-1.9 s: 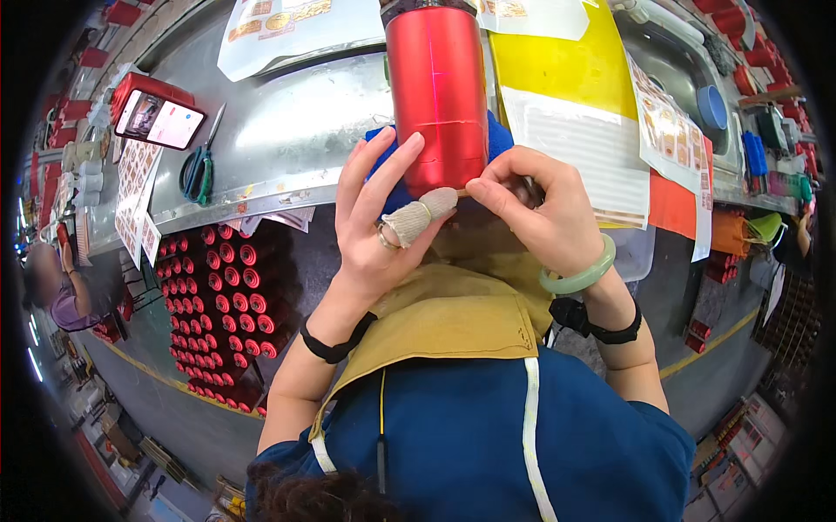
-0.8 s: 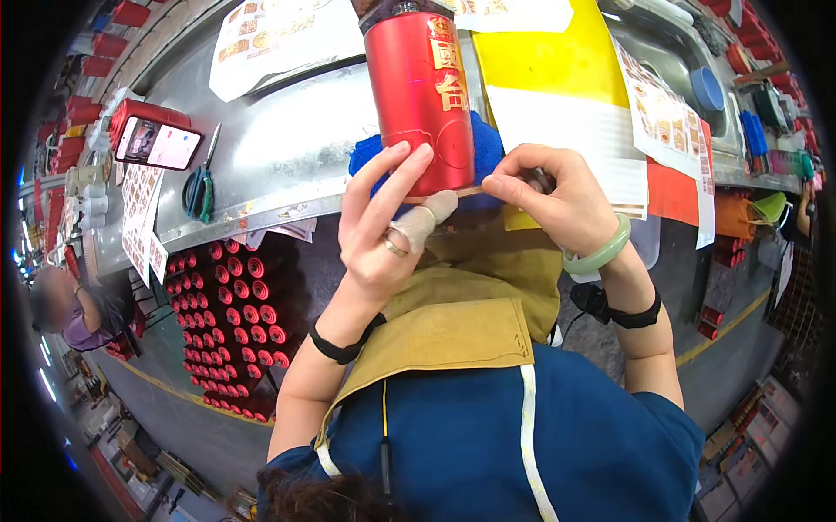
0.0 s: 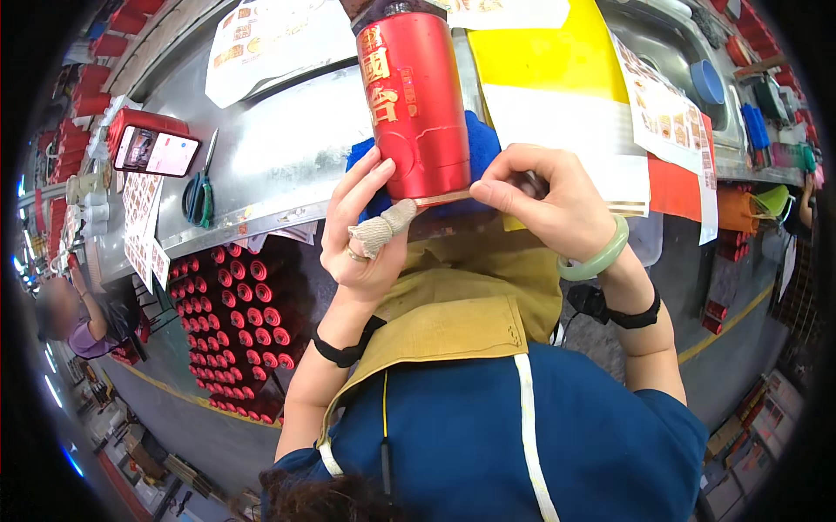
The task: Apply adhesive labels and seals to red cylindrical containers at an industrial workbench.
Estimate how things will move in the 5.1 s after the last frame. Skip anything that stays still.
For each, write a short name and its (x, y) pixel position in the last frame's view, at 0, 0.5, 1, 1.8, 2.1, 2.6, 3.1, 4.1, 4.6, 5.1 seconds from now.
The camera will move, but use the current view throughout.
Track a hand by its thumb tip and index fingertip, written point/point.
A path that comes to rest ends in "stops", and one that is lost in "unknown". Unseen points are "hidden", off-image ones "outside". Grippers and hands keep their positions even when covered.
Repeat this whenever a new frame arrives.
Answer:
dark green squeegee card: (528, 185) (534, 191) (537, 185) (527, 184) (528, 181) (522, 182) (520, 182) (513, 187) (507, 198) (502, 210)
left hand: (417, 197)/(405, 177) (427, 200)/(388, 164) (431, 196)/(419, 170) (418, 193)/(401, 173) (436, 192)/(427, 175) (430, 193)/(422, 166) (430, 191)/(423, 176) (414, 196)/(389, 161) (424, 195)/(402, 166) (425, 196)/(401, 165)
right hand: (476, 191)/(488, 192) (478, 198)/(486, 202) (488, 190)/(496, 194) (475, 190)/(483, 191) (479, 187)/(486, 189) (474, 187)/(482, 189) (472, 187)/(485, 191) (494, 181)/(492, 168) (473, 194)/(483, 183) (468, 198)/(480, 190)

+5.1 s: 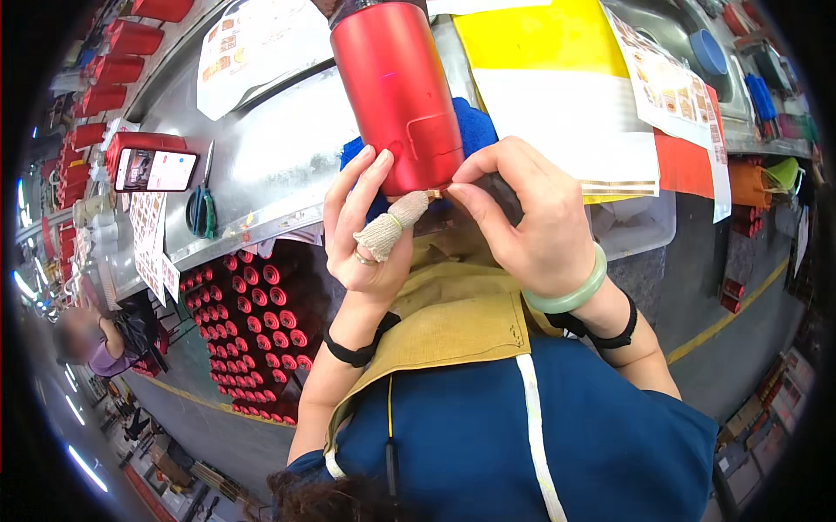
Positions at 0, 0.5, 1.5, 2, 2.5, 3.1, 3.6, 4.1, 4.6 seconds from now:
dark green squeegee card: (499, 200) (501, 203) (504, 195) (502, 196) (510, 196) (531, 160) (472, 181) (463, 185) (459, 188)
left hand: (420, 190)/(387, 161) (418, 190)/(387, 162) (414, 191)/(397, 171) (414, 192)/(394, 166) (410, 192)/(414, 175) (452, 177)/(464, 151) (416, 179)/(385, 123) (412, 184)/(378, 127) (427, 174)/(427, 117)
right hand: (462, 189)/(473, 180) (461, 187)/(470, 178) (468, 179)/(475, 178) (454, 191)/(469, 182) (475, 178)/(479, 175) (532, 152)/(537, 115) (485, 228)/(471, 215) (483, 224)/(466, 217) (485, 212)/(468, 205)

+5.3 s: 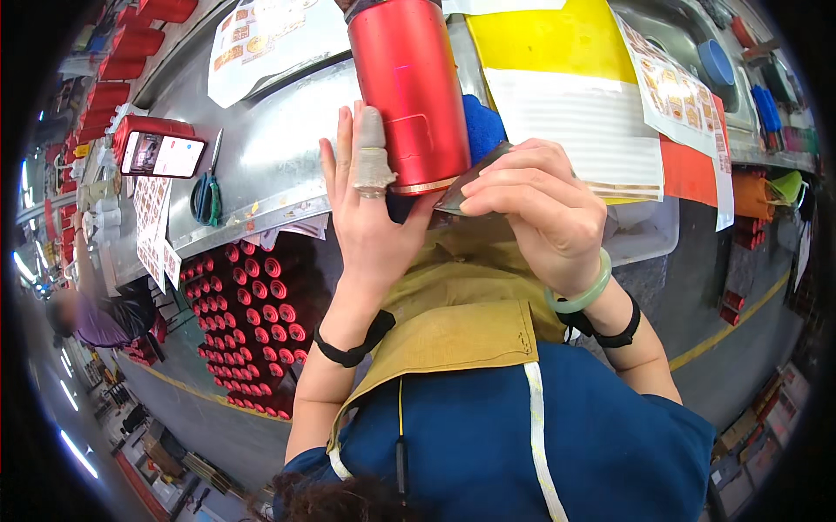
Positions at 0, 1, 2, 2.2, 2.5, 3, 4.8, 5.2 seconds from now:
red bottle with gold characters: (408, 89) (406, 87) (408, 90) (414, 90) (417, 93) (425, 99) (413, 91) (413, 91)
dark green squeegee card: (470, 180) (466, 183) (468, 204) (464, 205) (445, 15) hidden hidden hidden
gold medallion label decal: hidden hidden hidden hidden hidden hidden (446, 1) outside
left hand: (426, 174)/(388, 116) (432, 173)/(407, 112) (423, 184)/(376, 126) (434, 184)/(373, 120) (452, 178)/(357, 101) (462, 183)/(371, 103) (325, 115)/(327, 78) (302, 120)/(312, 78)
right hand: (493, 202)/(478, 199) (491, 207)/(475, 201) (502, 205)/(485, 204) (499, 192)/(481, 183) (454, 35)/(442, 18) (399, 29)/(375, 10) outside outside

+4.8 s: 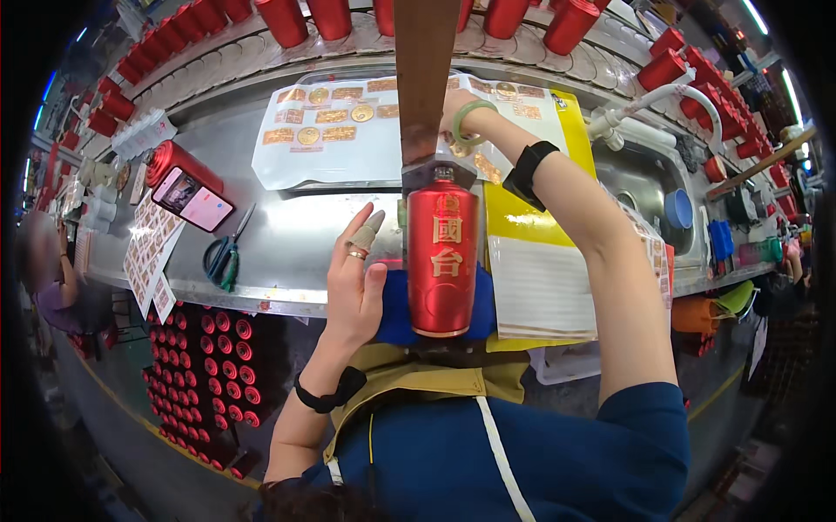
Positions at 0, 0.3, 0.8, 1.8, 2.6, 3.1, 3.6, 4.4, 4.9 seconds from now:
dark green squeegee card: hidden hidden (618, 245) (521, 328) (516, 312) (510, 311) stops
gold medallion label decal: (470, 146) (481, 139) (510, 229) (457, 297) (446, 293) stops
left hand: (382, 260)/(378, 216) (367, 261)/(370, 215) (474, 240)/(472, 211) (419, 291)/(415, 255) (401, 284)/(403, 261) (412, 292)/(402, 256) stops
right hand: (440, 132)/(442, 124) (471, 104)/(473, 92) (565, 210)/(575, 185) (497, 293)/(492, 294) (475, 298)/(477, 299) (479, 286)/(473, 289) stops

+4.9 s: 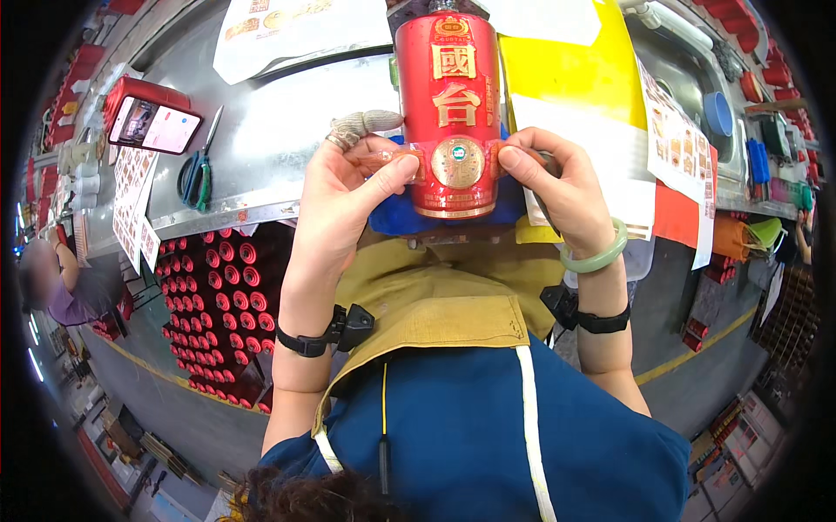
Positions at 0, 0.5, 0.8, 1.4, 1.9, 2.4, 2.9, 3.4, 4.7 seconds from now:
dark green squeegee card: (547, 180) (547, 181) (548, 177) (536, 174) (518, 183) (547, 156) (562, 85) (539, 164) (542, 172)
gold medallion label decal: (457, 162) (457, 163) (457, 163) (460, 163) (466, 160) (460, 161) (430, 162) (417, 160) (416, 155)
left hand: (410, 163)/(397, 125) (411, 163)/(394, 123) (415, 163)/(397, 120) (397, 159)/(382, 117) (468, 254)/(411, 145) (475, 204)/(405, 101) (452, 207)/(397, 106) (439, 152)/(400, 82) (434, 163)/(403, 89)
right hand: (501, 153)/(495, 159) (501, 156)/(496, 159) (500, 157)/(499, 159) (530, 161)/(521, 144) (450, 210)/(508, 96) (519, 169)/(541, 96) (568, 83)/(549, 49) (490, 161)/(497, 146) (504, 159)/(530, 150)

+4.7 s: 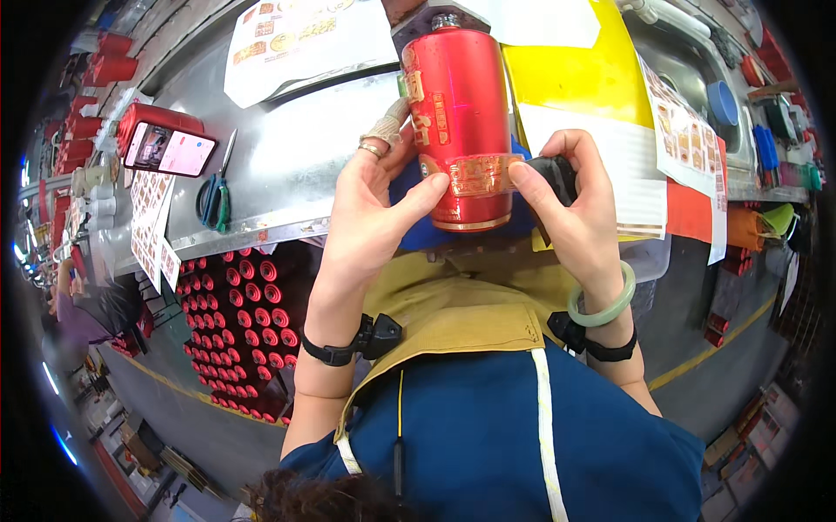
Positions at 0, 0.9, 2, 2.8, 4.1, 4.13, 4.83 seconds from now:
dark green squeegee card: (554, 180) (552, 181) (508, 194) (561, 167) (579, 165) (569, 171) (534, 192)
gold medallion label decal: (431, 171) (432, 172) (427, 174) (429, 182) (489, 174) (489, 173) (465, 177)
left hand: (449, 178)/(413, 106) (460, 175)/(424, 108) (457, 175)/(417, 100) (495, 234)/(493, 169) (486, 245)/(425, 117) (481, 243)/(422, 116) (438, 227)/(418, 126)
right hand: (516, 170)/(541, 159) (513, 170)/(543, 159) (513, 174)/(521, 156) (569, 143)/(570, 127) (516, 183)/(538, 121) (503, 205)/(536, 120) (480, 225)/(516, 114)

